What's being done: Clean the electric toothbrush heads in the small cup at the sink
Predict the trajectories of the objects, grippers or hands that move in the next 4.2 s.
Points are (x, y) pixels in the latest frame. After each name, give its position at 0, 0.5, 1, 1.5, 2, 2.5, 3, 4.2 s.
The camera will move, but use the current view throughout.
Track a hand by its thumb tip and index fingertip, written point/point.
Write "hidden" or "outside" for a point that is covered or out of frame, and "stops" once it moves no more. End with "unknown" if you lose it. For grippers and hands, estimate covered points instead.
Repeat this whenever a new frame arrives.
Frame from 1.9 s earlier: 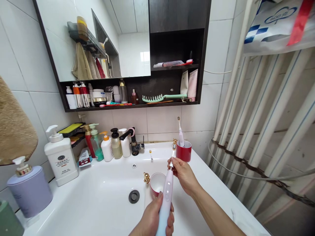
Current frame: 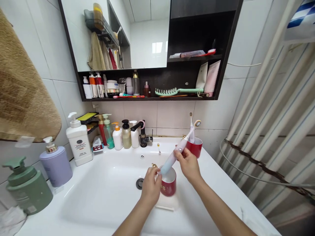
pink and blue gradient electric toothbrush: (174, 156) (171, 156) (176, 132) stops
Hello Kitty electric toothbrush: (192, 134) (192, 134) (192, 134) (192, 134) (192, 134) (192, 134) (197, 138) (157, 190)
red cup with gold handle: (168, 182) (173, 173) (177, 145) (176, 143) stops
red cup with gold handle: (194, 147) (194, 147) (194, 147) (194, 147) (194, 147) (194, 147) (197, 153) (164, 174)
white brush head with gray bristles: (194, 128) (172, 135) (176, 116) stops
white brush head with beige bristles: (191, 118) (191, 118) (191, 118) (191, 118) (191, 118) (191, 118) (197, 121) (148, 152)
left hand: (162, 175)/(163, 174) (170, 173)/(172, 167) (177, 144)/(177, 140) (173, 138)/(170, 130) (176, 133)/(167, 123) (158, 133)/(171, 151) (170, 178)/(171, 189) (158, 166)/(155, 164)
right hand: (173, 152)/(173, 152) (169, 153)/(170, 156) (175, 132)/(174, 133) (179, 132)/(181, 124) (185, 137)/(185, 122) (180, 135)/(180, 150) (198, 150)/(200, 152) (169, 179)/(166, 173)

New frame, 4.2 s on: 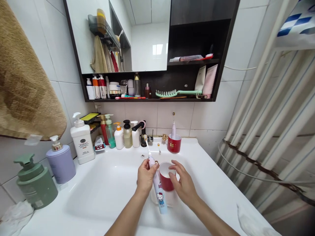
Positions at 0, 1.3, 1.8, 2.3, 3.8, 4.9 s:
Hello Kitty electric toothbrush: (157, 186) (157, 189) (164, 191) (166, 192) (159, 189) (160, 183)
white brush head with beige bristles: (149, 150) (162, 144) (171, 149) (172, 149) (164, 150) (154, 148)
white brush head with yellow bristles: (159, 148) (159, 148) (159, 148) (159, 148) (159, 148) (165, 151)
left hand: (159, 163)/(155, 162) (156, 163)/(166, 176) (162, 169)/(172, 184) (163, 169)/(175, 188) (157, 164)/(166, 178) (156, 163)/(166, 177)
right hand: (169, 176)/(166, 170) (166, 149)/(162, 152) (169, 154)/(167, 159) (170, 155)/(169, 159) (163, 150)/(164, 151) (163, 150)/(162, 151)

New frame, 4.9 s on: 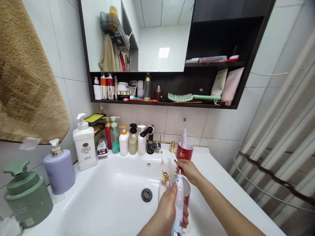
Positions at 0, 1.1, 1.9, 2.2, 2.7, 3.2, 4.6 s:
Hello Kitty electric toothbrush: (179, 208) (191, 227) (191, 227) (191, 226) (188, 223) (188, 223) (193, 219)
white brush head with yellow bristles: (176, 162) (200, 169) (198, 167) (197, 166) (195, 167) (194, 167) (204, 162)
left hand: (172, 180)/(184, 198) (184, 195)/(199, 219) (180, 193)/(199, 217) (180, 193)/(198, 216) (179, 189)/(196, 212) (182, 191)/(194, 212) (188, 197)/(200, 220)
right hand: (175, 161)/(174, 162) (195, 173)/(198, 183) (195, 174)/(194, 184) (195, 175)/(194, 184) (194, 176)/(187, 182) (192, 177)/(188, 187) (201, 173)/(196, 178)

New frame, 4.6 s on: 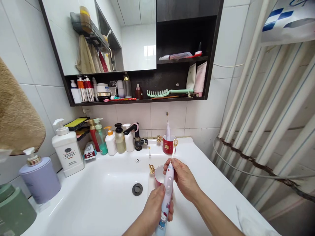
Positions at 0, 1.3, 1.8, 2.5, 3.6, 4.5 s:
pink and blue gradient electric toothbrush: (168, 132) (168, 132) (168, 132) (168, 132) (168, 132) (171, 138)
Hello Kitty electric toothbrush: (166, 200) (167, 201) (167, 201) (162, 192) (194, 142) (190, 132)
red cup with gold handle: (168, 145) (168, 145) (168, 145) (168, 145) (168, 145) (172, 152)
red cup with gold handle: (160, 177) (160, 177) (160, 177) (160, 177) (194, 159) (191, 147)
white brush head with yellow bristles: (174, 149) (175, 149) (179, 151) (167, 144) (194, 123) (189, 118)
left hand: (162, 182)/(173, 200) (161, 181)/(174, 200) (165, 184)/(173, 197) (160, 179)/(168, 191) (196, 161)/(194, 157) (172, 153)/(173, 150)
right hand: (173, 159)/(169, 165) (174, 158)/(169, 165) (177, 156)/(171, 163) (163, 175)/(161, 172) (193, 141)/(191, 144) (189, 134)/(192, 129)

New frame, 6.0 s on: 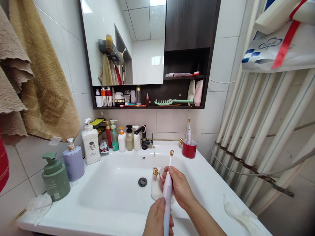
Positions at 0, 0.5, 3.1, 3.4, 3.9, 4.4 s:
pink and blue gradient electric toothbrush: (167, 200) (169, 201) (134, 187) (152, 199) (159, 208) (160, 203)
white brush head with gray bristles: (171, 159) (172, 158) (158, 148) stops
white brush head with beige bristles: (154, 150) (154, 150) (143, 162) (172, 164) (175, 168) (172, 166)
left hand: (163, 195)/(170, 210) (161, 192)/(174, 211) (132, 185)/(142, 203) (148, 193)/(158, 213) (155, 200)/(162, 221) (158, 201)/(163, 220)
right hand: (170, 166)/(166, 171) (172, 165)/(168, 170) (145, 167)/(143, 166) (172, 163)/(173, 165) (175, 162)/(174, 169) (171, 162)/(169, 172)

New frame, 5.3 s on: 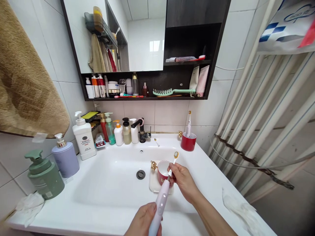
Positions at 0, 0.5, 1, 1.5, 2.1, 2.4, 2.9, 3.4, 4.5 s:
pink and blue gradient electric toothbrush: (160, 206) (158, 206) (155, 204) (153, 205) (156, 197) (167, 154) (170, 153) (174, 130) (180, 123)
red cup with gold handle: (164, 172) (164, 172) (164, 172) (164, 172) (164, 172) (168, 176) (170, 166) (174, 141) hidden
white brush head with beige bristles: (174, 163) (170, 161) (165, 161) (163, 160) (164, 146) (178, 124) (170, 132) (175, 116) (178, 109)
left hand: (158, 202)/(161, 220) (156, 201)/(159, 218) (150, 198)/(157, 217) (148, 198)/(157, 215) (153, 180)/(163, 193) (164, 181)/(164, 172) (170, 167)/(169, 165) (175, 139)/(173, 139) (194, 133)/(179, 112)
right hand: (170, 163)/(168, 172) (167, 164)/(165, 173) (160, 166)/(159, 177) (159, 167)/(156, 178) (157, 175)/(154, 170) (169, 144)/(168, 143) (169, 147)/(167, 148) (175, 130)/(173, 130) (196, 130)/(207, 110)

